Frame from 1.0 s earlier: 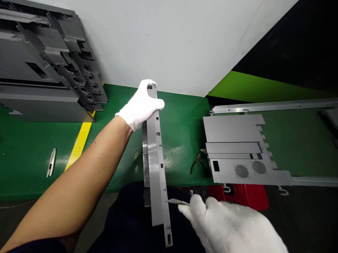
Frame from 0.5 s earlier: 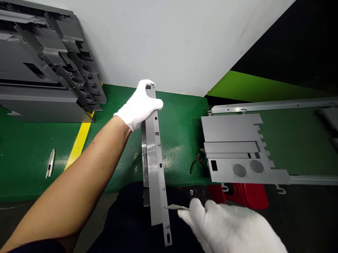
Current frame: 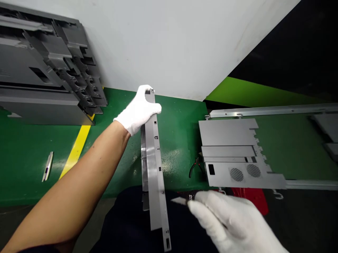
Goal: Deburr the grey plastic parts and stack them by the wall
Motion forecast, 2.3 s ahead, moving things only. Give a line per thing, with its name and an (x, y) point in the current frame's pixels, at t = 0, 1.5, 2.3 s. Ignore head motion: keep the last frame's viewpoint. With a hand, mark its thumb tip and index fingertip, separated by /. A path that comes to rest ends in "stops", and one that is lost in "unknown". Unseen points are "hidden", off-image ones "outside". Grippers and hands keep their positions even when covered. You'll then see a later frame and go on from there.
grey plastic panel: (154, 167) (150, 162) (148, 163)
metal deburring knife: (185, 202) (159, 101) (158, 106)
left hand: (159, 111)/(155, 94) (150, 88)/(155, 95) (149, 87)/(154, 94)
right hand: (191, 205)/(212, 227) (158, 100)/(172, 111) (156, 104)/(173, 116)

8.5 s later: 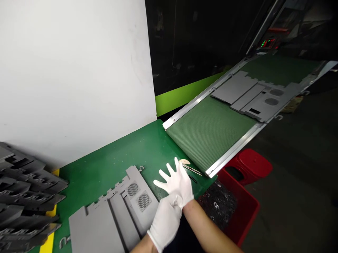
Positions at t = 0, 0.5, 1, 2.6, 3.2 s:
dark-handled cutting nippers: (191, 178) (191, 178) (182, 178) (188, 206) (188, 206)
left hand: (180, 204)/(183, 209) (187, 229)/(187, 227) (149, 205)/(153, 202) unknown
right hand: (183, 162)/(176, 158) (162, 184)/(166, 181) (181, 173)/(182, 176) (192, 219)/(190, 218) (193, 218)/(191, 217)

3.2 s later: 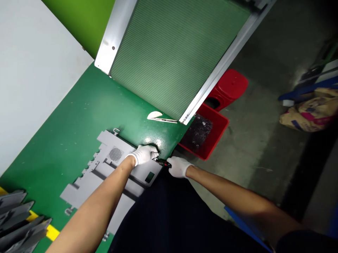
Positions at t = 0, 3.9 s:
dark-handled cutting nippers: (164, 162) (122, 138)
left hand: (158, 155)/(157, 156) (121, 128)/(119, 134)
right hand: (170, 168)/(169, 166) (124, 145)/(136, 148)

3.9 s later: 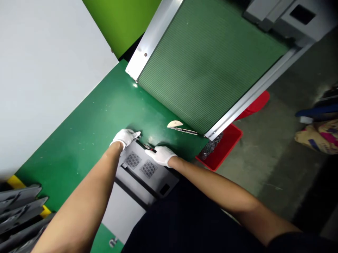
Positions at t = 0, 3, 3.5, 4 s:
dark-handled cutting nippers: (147, 147) (193, 172) (183, 176) (179, 171)
right hand: (145, 152)/(154, 155) (193, 172)/(194, 184) (183, 179)/(188, 181) (179, 175)/(183, 178)

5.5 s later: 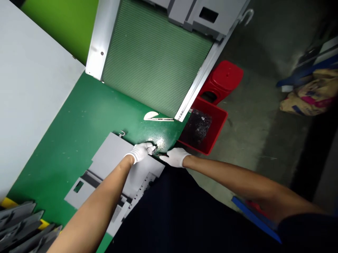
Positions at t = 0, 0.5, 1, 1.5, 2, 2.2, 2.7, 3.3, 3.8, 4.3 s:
dark-handled cutting nippers: (161, 155) (170, 154) (136, 144) (127, 144) stops
left hand: (156, 148)/(151, 154) (144, 126)/(141, 127) (127, 131)/(125, 136) (117, 132)/(119, 137) (118, 133)/(118, 136) (117, 133)/(117, 136) (117, 132)/(117, 135) stops
right hand: (159, 158)/(169, 159) (168, 155)/(173, 166) (133, 144)/(142, 150) (119, 145)/(132, 147) (118, 144)/(133, 144) (117, 144)/(131, 146) stops

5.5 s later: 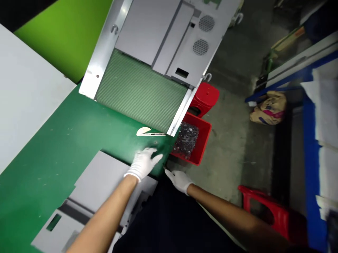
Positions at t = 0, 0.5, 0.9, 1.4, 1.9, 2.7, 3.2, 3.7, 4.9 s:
grey plastic panel with round vents: (95, 207) (71, 242) outside outside outside outside outside outside outside
metal deburring knife: (154, 134) (154, 134) (159, 142) (146, 165) outside outside outside outside outside
dark-handled cutting nippers: (166, 169) (145, 160) (146, 164) stops
right hand: (166, 171)/(170, 180) (143, 163)/(151, 158) (147, 140)/(147, 140) (134, 165)/(137, 163) outside outside outside outside outside

